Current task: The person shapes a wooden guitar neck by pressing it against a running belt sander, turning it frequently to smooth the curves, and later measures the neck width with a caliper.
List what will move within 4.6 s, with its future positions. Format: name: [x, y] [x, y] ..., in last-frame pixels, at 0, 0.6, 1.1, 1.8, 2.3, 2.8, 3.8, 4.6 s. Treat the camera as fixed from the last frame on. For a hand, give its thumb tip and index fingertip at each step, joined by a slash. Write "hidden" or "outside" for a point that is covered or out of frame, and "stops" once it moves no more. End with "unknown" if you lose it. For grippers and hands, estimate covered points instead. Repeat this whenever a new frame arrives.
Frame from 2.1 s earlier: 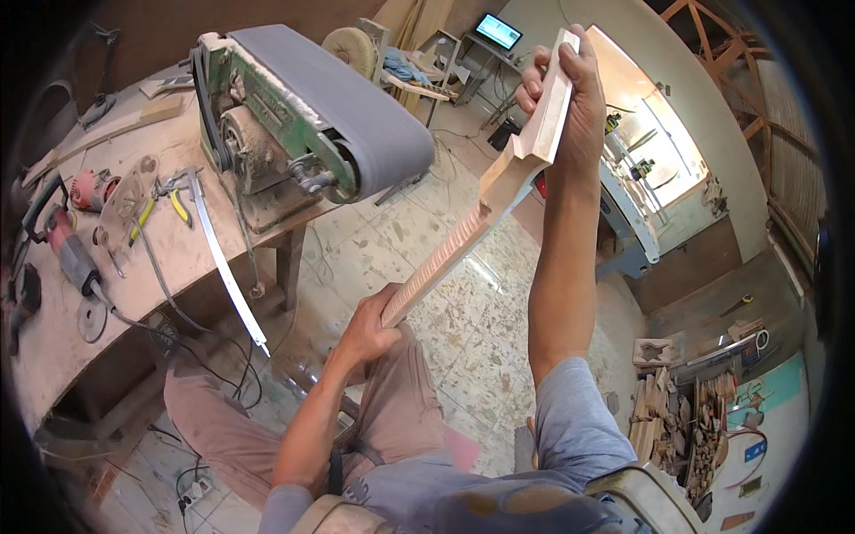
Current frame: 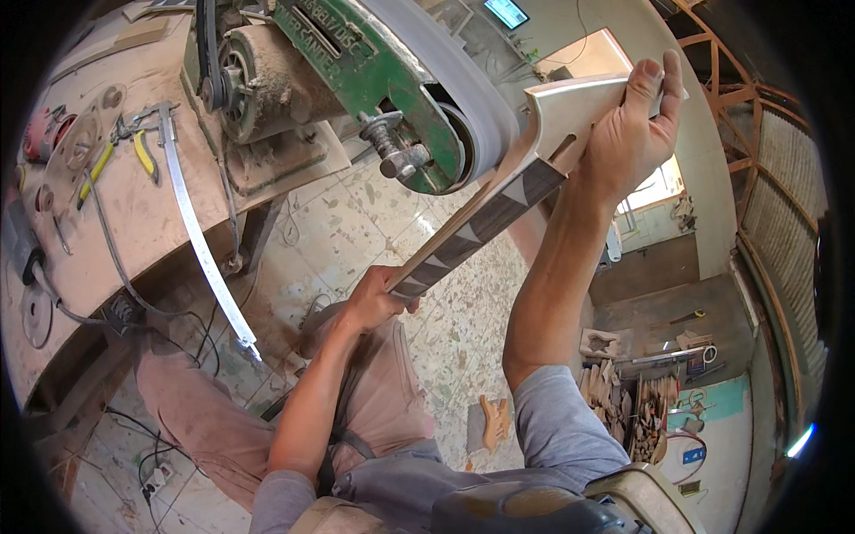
wooden guitar neck: [505, 203] [502, 205] [501, 206] [503, 204] [500, 204] [499, 201] [488, 213] [491, 214]
left hand: [400, 306]/[412, 300] [397, 314]/[415, 300] [401, 315]/[414, 309] [414, 312]/[424, 301] [413, 304]/[420, 288] [407, 297]/[413, 285] [388, 297]/[393, 276] [389, 293]/[392, 274]
right hand: [651, 67]/[658, 58] [652, 62]/[663, 56] [653, 60]/[667, 57] [636, 46]/[648, 35] [631, 41]/[638, 24] [631, 33]/[633, 14] [645, 38]/[640, 10] [648, 41]/[637, 7]

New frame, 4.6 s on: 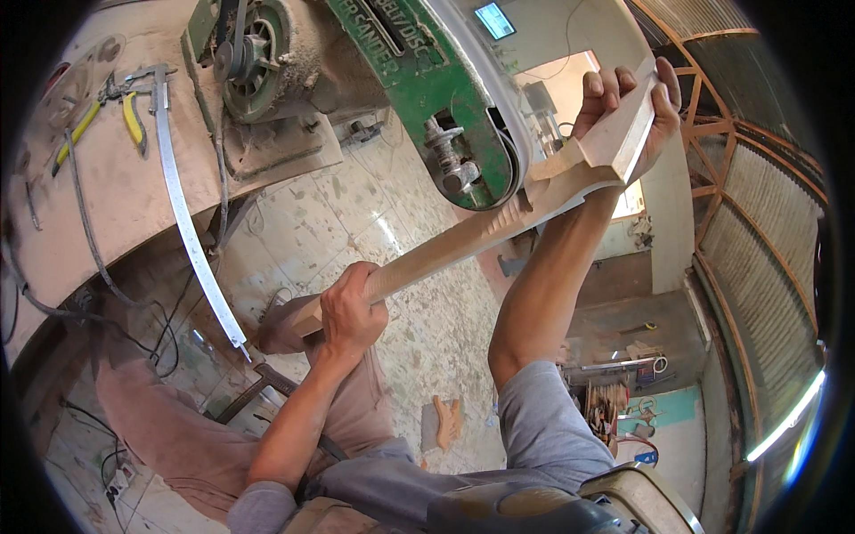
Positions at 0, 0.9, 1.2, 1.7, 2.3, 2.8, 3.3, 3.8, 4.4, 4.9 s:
left hand: [371, 292]/[375, 274] [372, 292]/[376, 275] [371, 290]/[374, 271] [371, 291]/[374, 271] [369, 292]/[377, 271] [371, 293]/[378, 274] [372, 294]/[383, 276] [380, 299]/[389, 287] [385, 310]/[394, 298] [386, 324]/[398, 313]
right hand: [661, 98]/[657, 65] [654, 100]/[648, 67] [659, 94]/[651, 58] [665, 93]/[657, 57] [666, 96]/[656, 60] [659, 92]/[651, 66] [659, 88]/[653, 68] [663, 94]/[655, 81] [674, 104]/[650, 91] [673, 109]/[642, 96]

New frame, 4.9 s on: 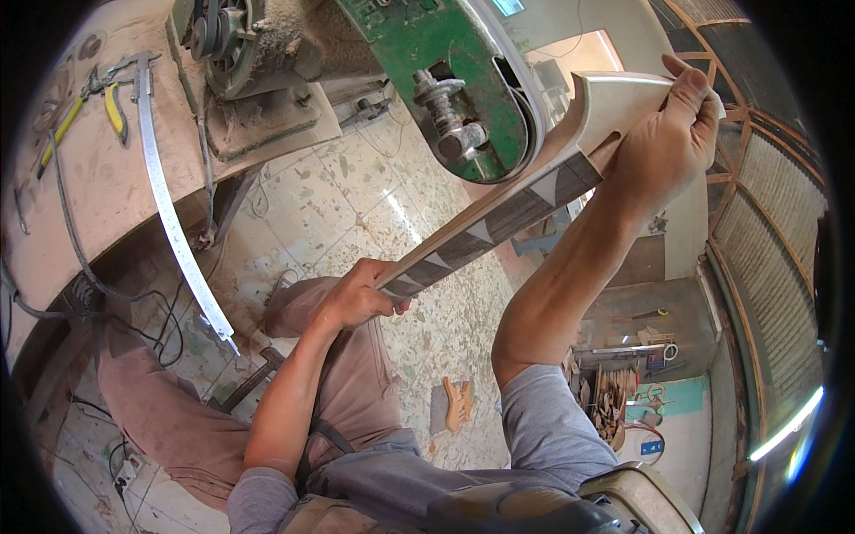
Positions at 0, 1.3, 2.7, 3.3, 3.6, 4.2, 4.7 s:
wooden guitar neck: [510, 211] [502, 207] [497, 213] [495, 212] stops
left hand: [389, 309]/[403, 297] [375, 284]/[375, 255] [368, 288]/[366, 259] [368, 282]/[367, 256] [367, 279]/[368, 254] [367, 273]/[369, 251] [367, 269]/[370, 249]
right hand: [706, 80]/[671, 64] [692, 82]/[683, 28] [693, 98]/[681, 35] [694, 97]/[681, 37] [693, 93]/[680, 36] [692, 91]/[674, 36] [690, 87]/[675, 42]

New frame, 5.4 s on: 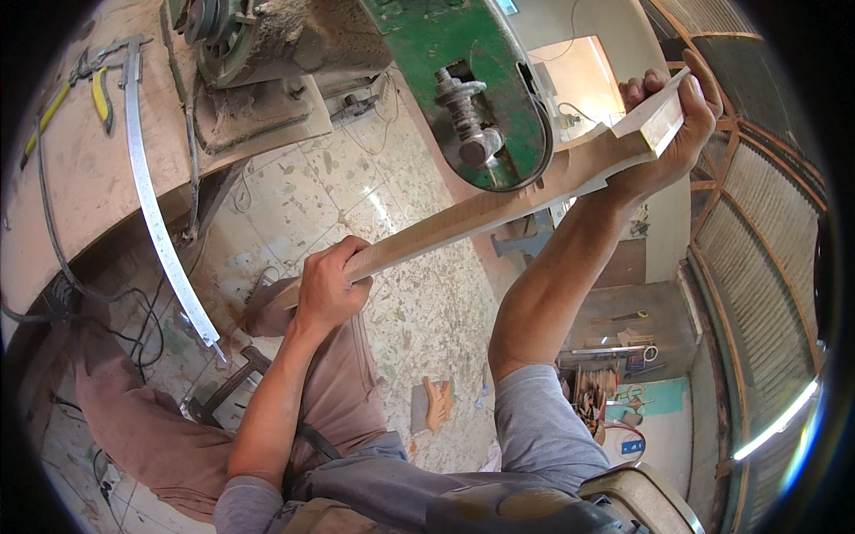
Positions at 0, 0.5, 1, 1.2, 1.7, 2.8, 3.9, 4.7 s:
wooden guitar neck: [488, 211] [499, 208] [501, 213] [502, 218] [504, 222] [503, 219] [492, 220] [491, 219]
left hand: [363, 273]/[368, 251] [369, 278]/[375, 264] [376, 287]/[381, 275] [378, 295]/[386, 281] [379, 312]/[391, 300] [379, 320]/[395, 308] [360, 284]/[356, 256] [360, 280]/[356, 256]
right hand: [690, 92]/[676, 59] [700, 93]/[682, 64] [725, 114]/[691, 71] [719, 108]/[690, 74] [704, 98]/[668, 82] [668, 81]/[652, 85] [698, 139]/[698, 56] [699, 135]/[692, 56]

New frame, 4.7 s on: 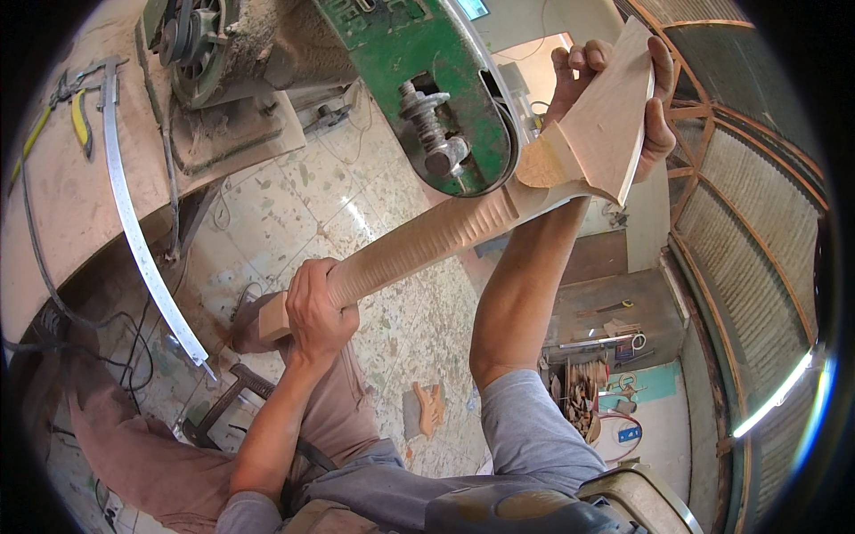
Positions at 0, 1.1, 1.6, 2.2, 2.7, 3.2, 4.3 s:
left hand: [340, 291]/[335, 268] [343, 287]/[337, 264] [344, 287]/[339, 263] [347, 285]/[342, 265] [343, 280]/[338, 263] [348, 281]/[343, 262] [363, 300]/[360, 282]
right hand: [666, 125]/[657, 47] [659, 110]/[650, 43] [655, 99]/[645, 40] [652, 97]/[640, 42] [655, 97]/[642, 47] [651, 96]/[643, 53] [671, 95]/[632, 59]

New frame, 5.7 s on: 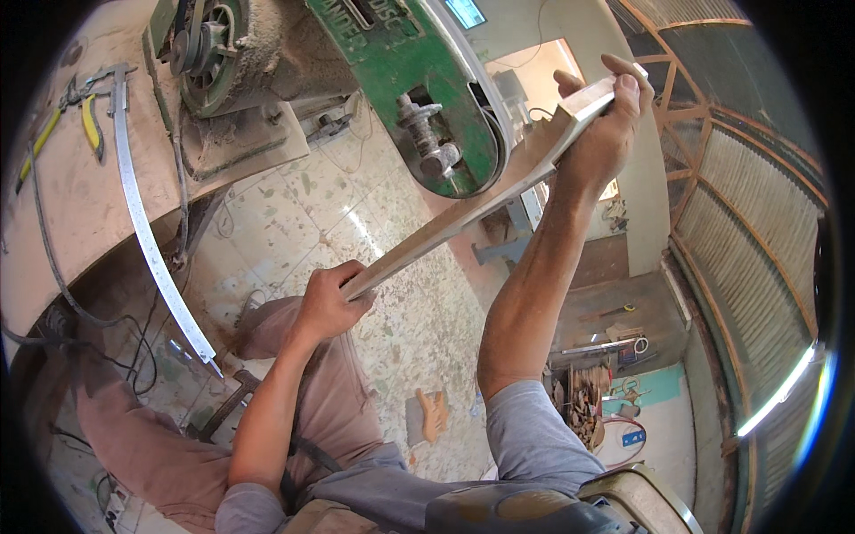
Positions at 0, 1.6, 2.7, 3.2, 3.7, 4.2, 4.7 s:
wooden guitar neck: [470, 211] [455, 229] [454, 226] [454, 224] stops
left hand: [372, 298]/[368, 282] [341, 294]/[332, 273] [349, 290]/[341, 271] [349, 288]/[342, 270] [351, 286]/[343, 269] [353, 286]/[346, 268] [358, 288]/[354, 272]
right hand: [632, 81]/[604, 59] [667, 136]/[644, 47] [649, 103]/[624, 33] [637, 105]/[632, 45] [633, 96]/[628, 45] [623, 95]/[628, 57] [622, 86]/[625, 59]

